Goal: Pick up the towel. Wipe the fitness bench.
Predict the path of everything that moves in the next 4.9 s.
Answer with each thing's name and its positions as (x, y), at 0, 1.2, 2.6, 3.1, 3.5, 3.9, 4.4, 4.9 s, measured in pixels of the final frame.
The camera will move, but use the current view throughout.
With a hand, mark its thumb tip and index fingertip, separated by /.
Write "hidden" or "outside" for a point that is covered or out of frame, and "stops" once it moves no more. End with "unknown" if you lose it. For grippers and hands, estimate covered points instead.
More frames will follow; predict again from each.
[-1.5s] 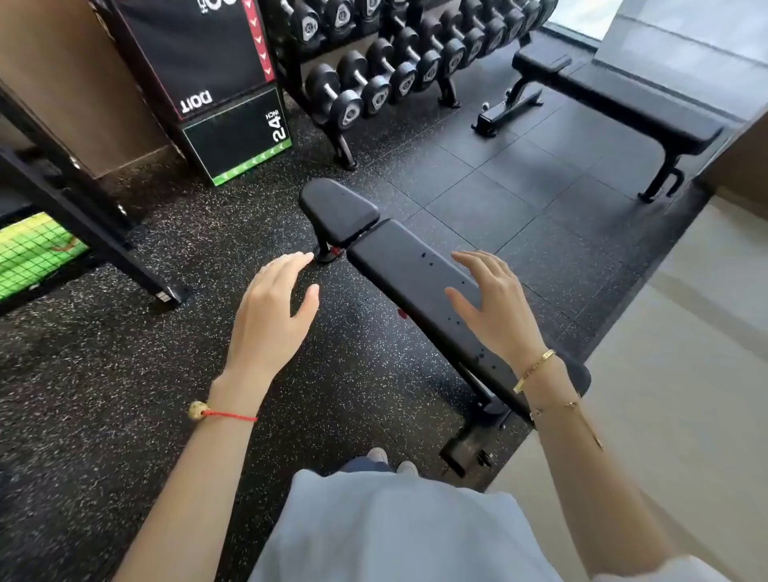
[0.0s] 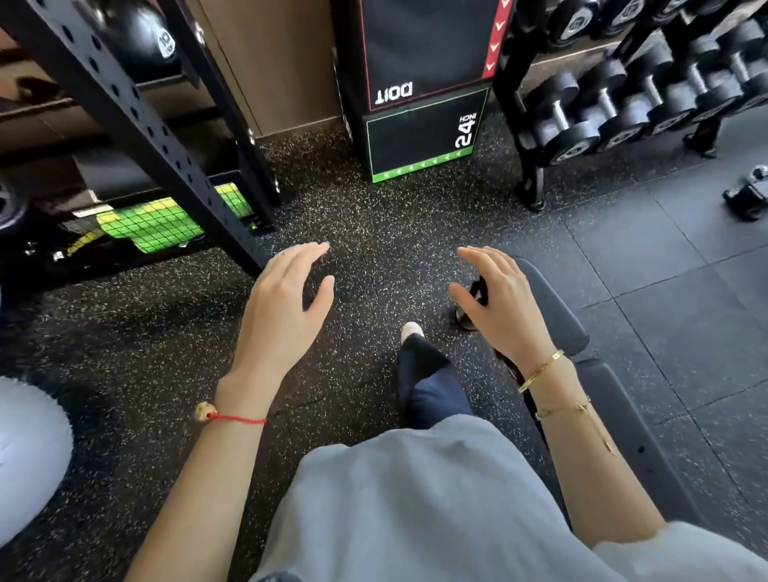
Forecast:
left hand: (327, 276)/(324, 244) outside outside outside outside outside outside outside
right hand: (454, 285)/(462, 252) outside outside outside outside outside outside (398, 21)/(417, 16)

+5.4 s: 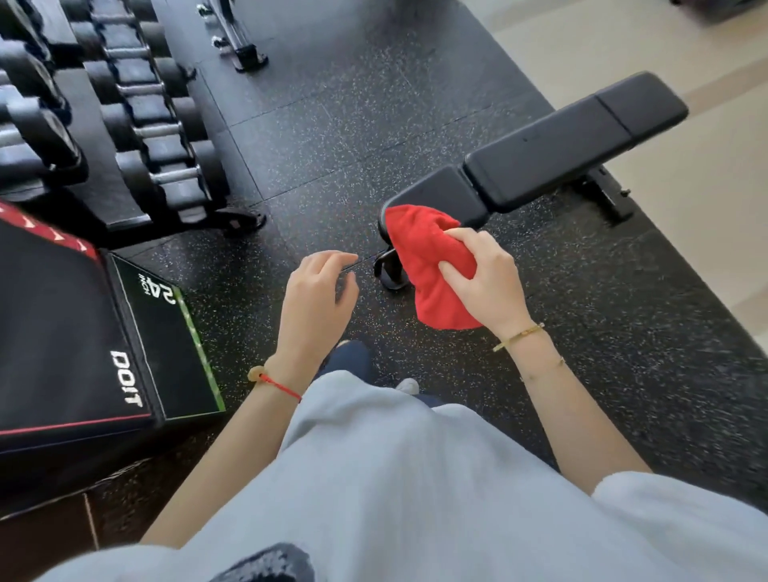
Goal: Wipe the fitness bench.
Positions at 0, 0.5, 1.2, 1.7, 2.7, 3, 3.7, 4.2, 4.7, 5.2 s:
red towel: (433, 266) (485, 200) (458, 171) (438, 203) (443, 200) (443, 188) (438, 205) (444, 192) (417, 206) (426, 202)
left hand: (347, 277)/(353, 262) (422, 211)/(425, 201) (414, 180)/(413, 175) (406, 221)/(401, 213) (407, 220)/(402, 211) (408, 220)/(402, 210) (406, 221)/(402, 210) (407, 220)/(401, 210) (397, 229)/(390, 217) (402, 227)/(395, 219)
right hand: (444, 265)/(444, 239) (495, 198)/(493, 178) (462, 168)/(457, 156) (444, 202)/(442, 185) (432, 214)/(423, 198) (429, 197)/(420, 181) (427, 215)/(416, 201) (431, 200)/(422, 185) (406, 215)/(395, 203) (414, 213)/(403, 199)

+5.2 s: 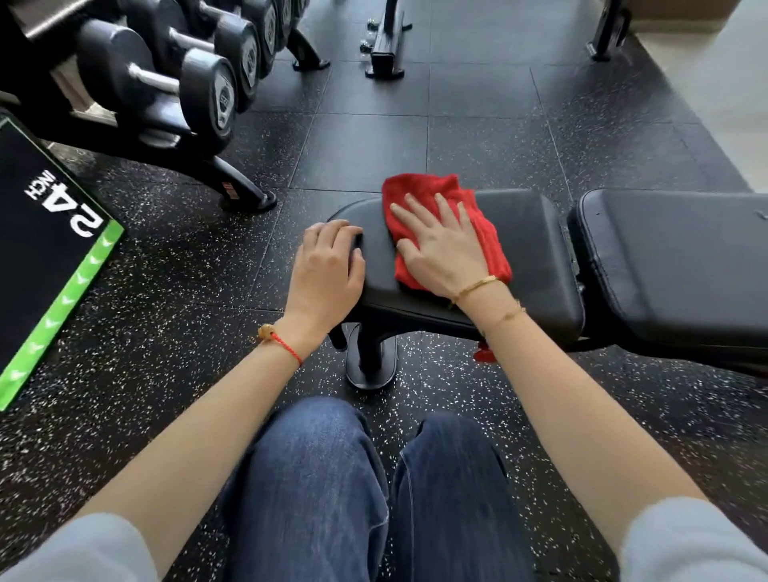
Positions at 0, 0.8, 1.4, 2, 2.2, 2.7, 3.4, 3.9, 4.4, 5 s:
red towel: (443, 232) (506, 259) (493, 259) (502, 271) (542, 250) (505, 265) (443, 268) (474, 259) (499, 228) (570, 245)
left hand: (354, 253)/(354, 234) (392, 252)/(396, 227) (389, 250)/(395, 226) (388, 250)/(395, 227) (390, 250)/(394, 227) (385, 250)/(386, 227) (344, 234)/(350, 213) (396, 242)/(395, 225) (393, 247)/(397, 228) (431, 241)/(435, 221)
right hand: (400, 239)/(393, 203) (467, 272)/(458, 229) (457, 271)/(447, 228) (461, 282)/(452, 237) (512, 252)/(510, 214) (471, 278)/(458, 234) (409, 282)/(395, 240) (437, 274)/(428, 230) (456, 238)/(455, 198) (558, 247)/(547, 213)

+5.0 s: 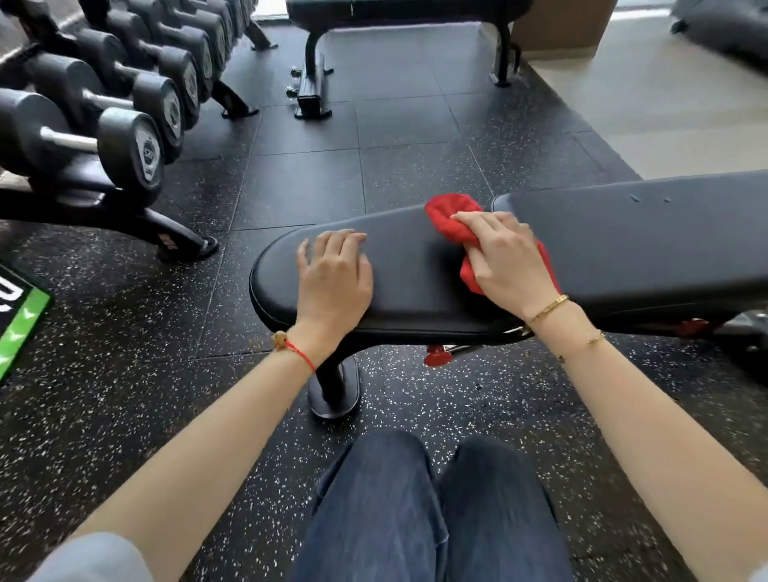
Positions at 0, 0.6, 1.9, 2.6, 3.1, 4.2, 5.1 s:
red towel: (480, 242) (549, 255) (584, 212) (612, 217) (642, 214) (694, 218) (661, 217)
left hand: (359, 257)/(361, 238) (478, 263)/(473, 245) (488, 262)/(477, 242) (489, 261)/(480, 246) (509, 253)/(501, 241) (569, 250)/(562, 234) (571, 253)/(563, 236)
right hand: (470, 245)/(456, 217) (519, 265)/(516, 230) (555, 226)/(539, 199) (582, 227)/(563, 197) (612, 225)/(597, 192) (666, 231)/(652, 197) (630, 226)/(614, 195)

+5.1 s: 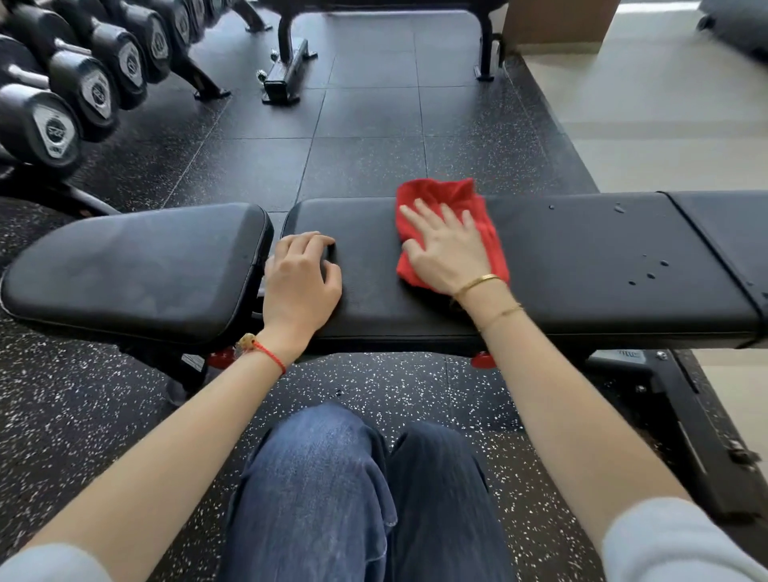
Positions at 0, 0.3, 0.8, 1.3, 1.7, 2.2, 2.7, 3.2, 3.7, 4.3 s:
red towel: (448, 235) (464, 276) (424, 253) (457, 231) (514, 253) (480, 279) (477, 264) (535, 238) (598, 248) (635, 244)
left hand: (326, 267)/(329, 246) (324, 265)/(327, 244) (326, 268)/(329, 247) (327, 268)/(328, 249) (334, 265)/(338, 252) (359, 274)/(357, 256) (358, 275)/(357, 254) (409, 270)/(403, 247) (502, 273)/(498, 247) (503, 274)/(495, 250)
right hand: (406, 242)/(404, 207) (430, 293)/(418, 248) (388, 267)/(376, 226) (417, 235)/(413, 199) (475, 264)/(488, 217) (447, 296)/(445, 247) (443, 278)/(438, 233) (498, 235)/(502, 202) (560, 240)/(572, 208) (601, 240)/(608, 210)

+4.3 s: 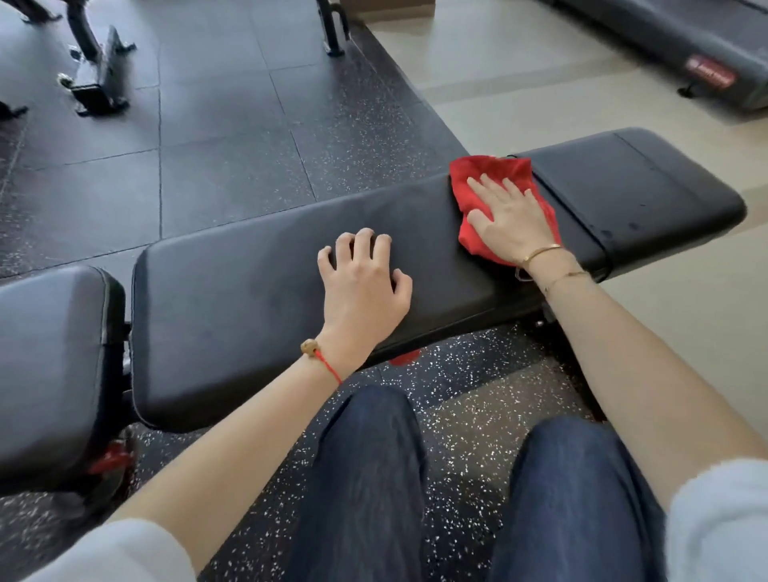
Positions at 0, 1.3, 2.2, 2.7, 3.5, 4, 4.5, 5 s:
red towel: (502, 210) (537, 218) (486, 205) (493, 183) (464, 221) (485, 191) (502, 188) (523, 232)
left hand: (394, 273)/(380, 248) (425, 261)/(402, 239) (428, 258)/(403, 237) (427, 260)/(402, 239) (426, 261)/(401, 238) (420, 260)/(394, 239) (417, 261)/(382, 244) (417, 262)/(384, 245)
right hand: (473, 213)/(472, 181) (517, 232)/(496, 197) (463, 225)/(439, 193) (467, 186)/(450, 159) (444, 241)/(416, 208) (456, 203)/(439, 172) (481, 199)/(461, 170) (509, 254)/(477, 220)

